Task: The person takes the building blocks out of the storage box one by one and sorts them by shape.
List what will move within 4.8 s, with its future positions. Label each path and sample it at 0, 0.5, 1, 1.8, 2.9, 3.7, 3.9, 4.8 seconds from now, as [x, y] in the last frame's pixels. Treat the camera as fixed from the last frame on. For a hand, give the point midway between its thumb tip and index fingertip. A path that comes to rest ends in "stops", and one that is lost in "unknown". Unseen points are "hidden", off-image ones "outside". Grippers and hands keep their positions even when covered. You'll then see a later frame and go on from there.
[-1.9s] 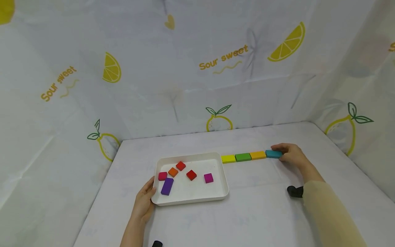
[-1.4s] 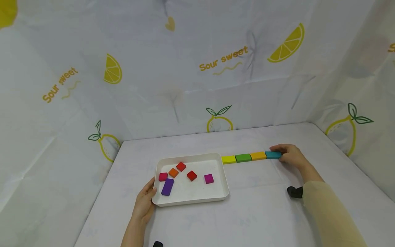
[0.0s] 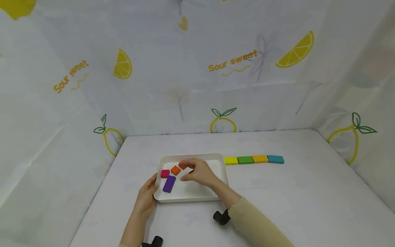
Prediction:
purple rectangular block: [169, 184] [169, 184] [169, 184] [169, 184] [177, 174] [230, 146] [241, 146] [291, 153]
right hand: [184, 172] [172, 183] [172, 184] [172, 185] [180, 174] [234, 146] [247, 146] [299, 152]

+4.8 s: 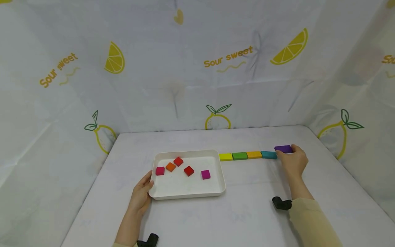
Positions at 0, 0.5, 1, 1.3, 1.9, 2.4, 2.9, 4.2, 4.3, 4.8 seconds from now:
right hand: [292, 148] [294, 152] [293, 153] [293, 154] [294, 154] [293, 149] [260, 140] [207, 172] [207, 173] [202, 176]

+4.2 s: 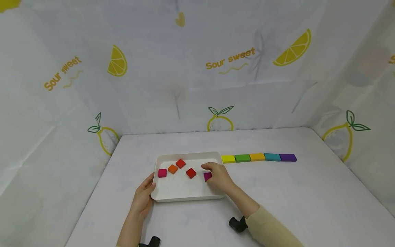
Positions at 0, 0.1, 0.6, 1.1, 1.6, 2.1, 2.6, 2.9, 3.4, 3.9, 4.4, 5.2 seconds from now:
magenta square block: [208, 176] [208, 176] [204, 179] [203, 180] [204, 176] [228, 158] [229, 167] [229, 169] stops
right hand: [209, 175] [210, 175] [204, 178] [203, 179] [204, 175] [230, 157] [232, 166] [231, 169] [229, 170] [230, 170] [229, 166] [202, 167]

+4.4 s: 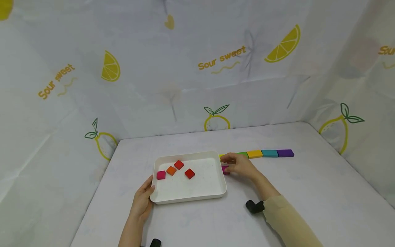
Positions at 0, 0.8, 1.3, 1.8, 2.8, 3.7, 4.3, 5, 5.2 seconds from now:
dark red square block: [189, 174] [189, 174] [189, 174] [189, 173] [193, 168] [236, 161] [236, 168] stops
right hand: [226, 165] [200, 167] [192, 170] [191, 173] [194, 166] [241, 159] [239, 167] stops

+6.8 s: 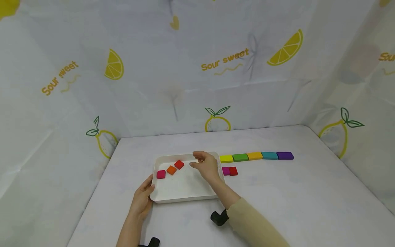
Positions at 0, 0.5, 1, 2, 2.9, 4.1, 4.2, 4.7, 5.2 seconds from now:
bright red square block: [179, 165] [179, 165] [179, 164] [180, 165] [207, 160] [241, 169] stops
right hand: [196, 158] [186, 163] [184, 163] [184, 165] [213, 159] [246, 168] [246, 169] [245, 169] [243, 162]

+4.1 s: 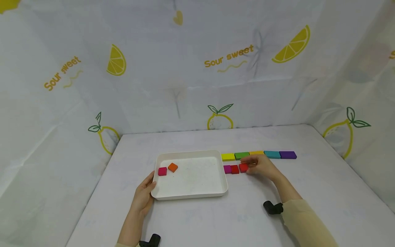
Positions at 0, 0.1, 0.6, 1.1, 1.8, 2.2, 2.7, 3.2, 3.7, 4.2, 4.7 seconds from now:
orange square block: [173, 167] [173, 167] [173, 167] [173, 167] [173, 167] [173, 167] [173, 167] [173, 167] [173, 167] [174, 166] [185, 162]
right hand: [248, 167] [248, 167] [246, 168] [245, 161] [207, 157] [186, 163] [179, 164] [176, 166] [177, 167] [180, 165] [189, 161]

